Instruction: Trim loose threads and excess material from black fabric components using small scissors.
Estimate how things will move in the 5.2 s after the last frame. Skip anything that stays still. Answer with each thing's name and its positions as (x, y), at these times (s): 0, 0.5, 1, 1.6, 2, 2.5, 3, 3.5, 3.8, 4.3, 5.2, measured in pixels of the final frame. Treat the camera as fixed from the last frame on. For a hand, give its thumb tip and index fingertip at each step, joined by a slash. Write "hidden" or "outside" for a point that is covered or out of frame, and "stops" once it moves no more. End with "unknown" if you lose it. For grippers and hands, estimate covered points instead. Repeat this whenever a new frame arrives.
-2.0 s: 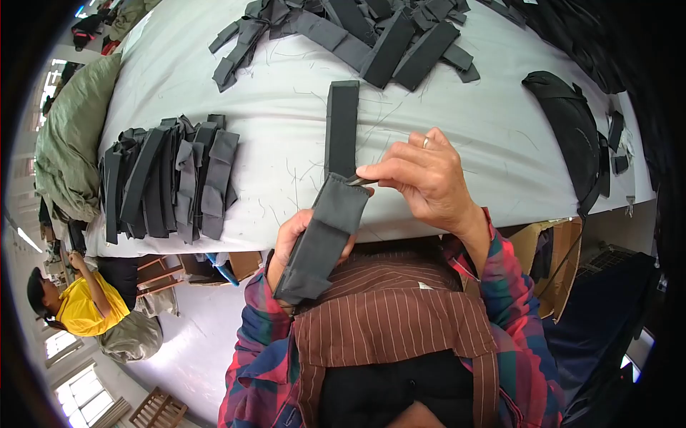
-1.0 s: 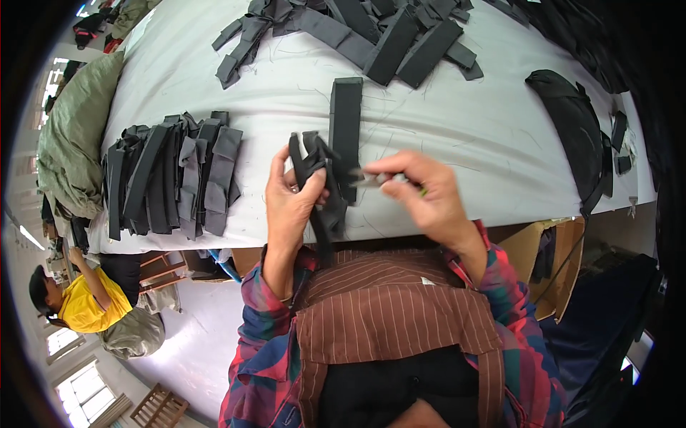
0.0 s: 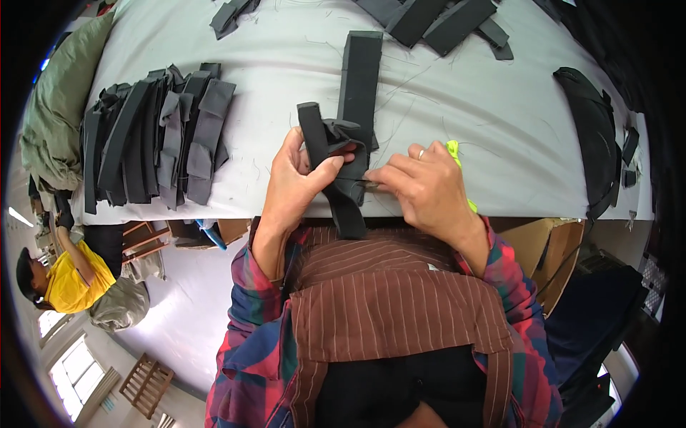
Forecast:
black padded fabric strap: (334, 166) (340, 166) (339, 167) (340, 167) (343, 168) (344, 168) (339, 166) (341, 170) (341, 170) (340, 169) (299, 186)
small thread snips with neon yellow ribbon: (375, 183) (380, 179) (384, 175) (380, 183) (378, 182) (378, 187) (369, 184) (373, 169) (372, 167) (368, 162) (395, 193)
left hand: (341, 158)/(333, 132) (344, 164)/(338, 136) (339, 165)/(337, 137) (337, 165)/(336, 138) (341, 166)/(335, 143) (343, 169)/(339, 143) (336, 173)/(335, 142) (332, 171)/(340, 137) (339, 172)/(340, 140) (337, 167)/(337, 135) (291, 210)/(310, 166)
right hand: (389, 184)/(381, 179) (393, 173)/(386, 176) (399, 171)/(387, 172) (387, 179)/(382, 178) (381, 180)/(378, 178) (380, 185)/(380, 184) (369, 193)/(362, 176) (372, 194)/(359, 182) (373, 194)/(363, 185) (372, 193)/(366, 186) (387, 200)/(381, 182)

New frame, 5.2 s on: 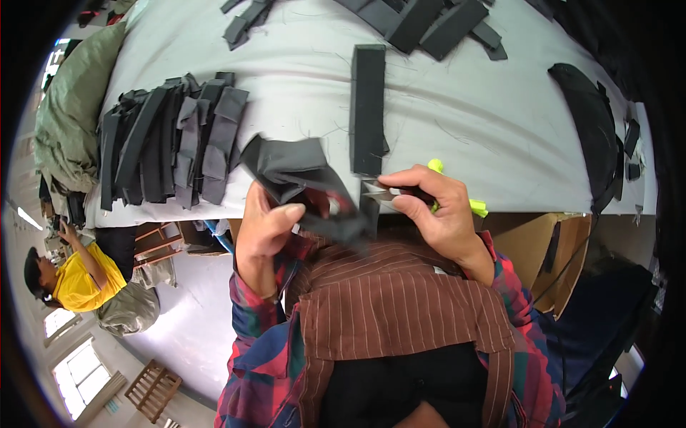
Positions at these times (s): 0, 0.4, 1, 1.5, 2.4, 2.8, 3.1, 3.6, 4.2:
black padded fabric strap: (309, 185) (224, 137) (125, 142) (131, 149) stops
black padded fabric strap: (368, 109) (368, 109) (368, 109) (373, 110) (355, 153) (353, 158) (378, 171) (500, 80) (445, 95)
small thread snips with neon yellow ribbon: (399, 192) (418, 169) (419, 146) (418, 141) (392, 140) (389, 141) (416, 133) (574, 119) (527, 121)
left hand: (301, 206)/(318, 167) (241, 154)/(210, 118) (142, 125)/(123, 110) (377, 135)/(350, 92) (370, 175)/(350, 134) (368, 185)/(350, 142) (374, 216)/(369, 154) (372, 113)/(370, 77) (349, 202)/(359, 173)
right hand: (392, 198)/(385, 181) (414, 176)/(406, 162) (418, 150)/(411, 139) (412, 147)/(408, 128) (391, 147)/(388, 130) (390, 148)/(388, 134) (394, 142)/(393, 127) (568, 101)/(562, 123) (512, 113)/(508, 122)

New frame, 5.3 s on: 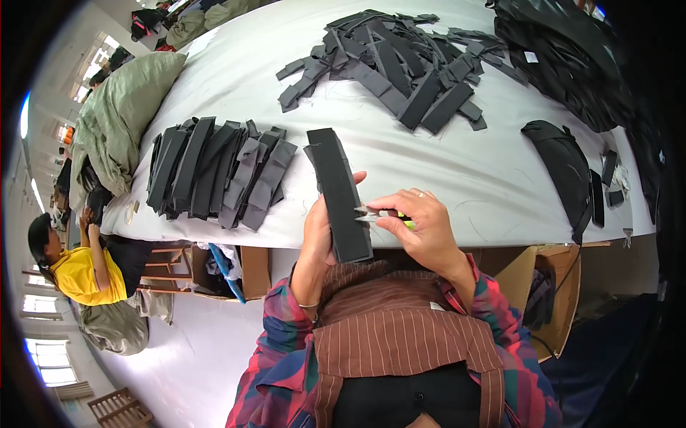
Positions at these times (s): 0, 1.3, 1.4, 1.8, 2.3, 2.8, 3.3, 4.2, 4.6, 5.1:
black padded fabric strap: (339, 195) (350, 215) (351, 216) (360, 216) (368, 218) (361, 200) (360, 186) (375, 196) (378, 199) (387, 222)
small thread snips with neon yellow ribbon: (383, 215) (394, 192) (396, 193) (386, 194) (400, 182) (392, 204) (403, 205) (413, 203) (411, 196) (426, 166)
left hand: (331, 183)/(357, 177) (339, 200)/(378, 199) (341, 202)/(381, 201) (352, 206)/(379, 213) (367, 210)/(386, 222) (358, 205)/(375, 206) (373, 229)/(368, 190) (368, 223)/(382, 213) (371, 225)/(385, 215) (374, 248)/(367, 236)
right hand: (380, 223)/(376, 208) (387, 194)/(392, 188) (389, 195)/(395, 188) (380, 198)/(382, 188) (390, 189)/(394, 176) (370, 218)/(378, 179) (389, 222)/(384, 190) (396, 204)/(397, 187) (394, 198)/(397, 188) (403, 176)/(403, 159)

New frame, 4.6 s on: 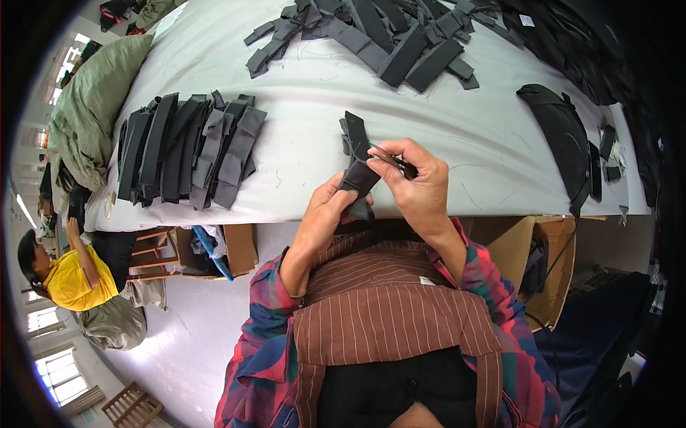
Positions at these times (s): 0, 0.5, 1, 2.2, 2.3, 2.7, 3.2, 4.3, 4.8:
black padded fabric strap: (358, 166) (367, 194) (351, 183) (357, 177) (356, 177) (357, 178) (355, 174) stops
small thread snips with neon yellow ribbon: (394, 162) (411, 128) (398, 167) (384, 177) (383, 177) (379, 168) stops
left hand: (352, 194)/(366, 182) (353, 224)/(345, 209) (342, 183)/(344, 181) (346, 180)/(354, 174) (347, 182)/(353, 174) (351, 183)/(349, 184) (351, 182)/(347, 182) (354, 183)/(352, 177) (354, 184)/(352, 178)
right hand: (376, 164)/(378, 153) (384, 139)/(384, 120) (388, 174)/(388, 158) (383, 183)/(380, 171) (381, 183)/(380, 171) (376, 172)/(377, 163) (372, 171)/(369, 162) (372, 169)/(372, 161) (372, 171)/(374, 164)

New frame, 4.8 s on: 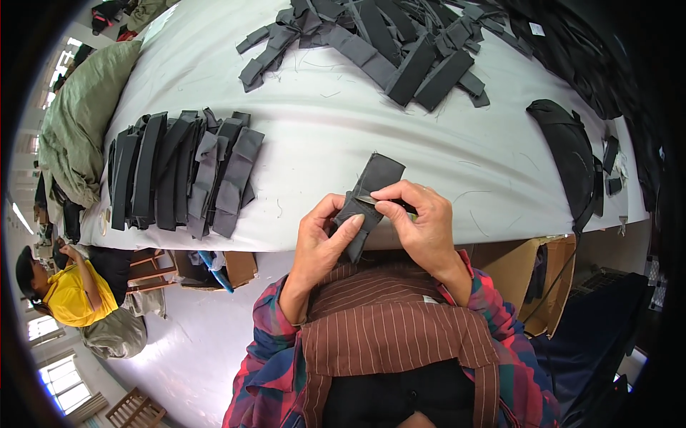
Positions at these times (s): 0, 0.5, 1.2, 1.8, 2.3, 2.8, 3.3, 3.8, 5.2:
black padded fabric strap: (366, 204) (367, 202) (336, 173) (356, 182) (354, 176) (355, 178) (361, 182) (353, 177) (383, 225)
small thread snips with neon yellow ribbon: (386, 200) (411, 169) (402, 202) (396, 241) (388, 222) (380, 257) (391, 196) (402, 222) (426, 250)
left hand: (362, 218)/(359, 210) (362, 223)/(356, 214) (327, 213)/(324, 191) (322, 205)/(324, 175) (366, 210)/(351, 179) (361, 207)/(352, 188) (372, 215)/(368, 192) (361, 208)/(357, 187) (371, 246)/(377, 228)
right hand: (380, 204)/(382, 197) (403, 170)/(404, 160) (391, 206)/(391, 184) (399, 237)/(379, 234) (389, 228)/(373, 219) (381, 247)/(360, 240) (384, 204)/(380, 184) (402, 230)/(395, 217) (398, 245)/(392, 241)

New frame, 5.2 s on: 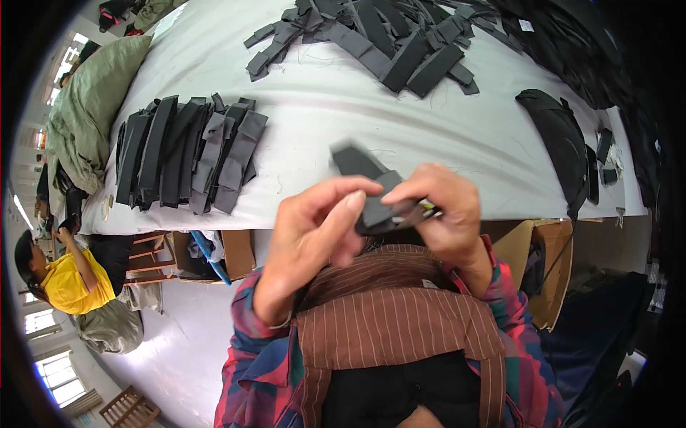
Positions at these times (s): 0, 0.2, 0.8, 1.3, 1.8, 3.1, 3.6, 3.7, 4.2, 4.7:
black padded fabric strap: (374, 189) (362, 205) (351, 211) (348, 210) (343, 210) (342, 216) (338, 211) (341, 212) (346, 220) (345, 218)
small thread snips with neon yellow ribbon: (416, 213) (399, 157) (375, 166) (390, 151) (379, 176) (365, 194) (372, 188) (373, 186) (359, 195) (362, 171)
left hand: (362, 208)/(369, 195) (345, 168)/(357, 146) (340, 172)/(352, 165) (334, 175)/(345, 164) (334, 178)/(339, 156) (338, 194)/(340, 165) (327, 171)/(340, 172) (327, 179)/(341, 180) (348, 180)/(347, 176) (340, 171)/(338, 171)
right hand: (389, 211)/(382, 203) (378, 173)/(380, 172) (375, 171)/(372, 158) (389, 155)/(385, 147) (372, 185)/(369, 171) (364, 202)/(362, 198) (359, 197)/(354, 199) (360, 196)/(356, 198) (350, 202)/(346, 191) (366, 180)/(363, 165)

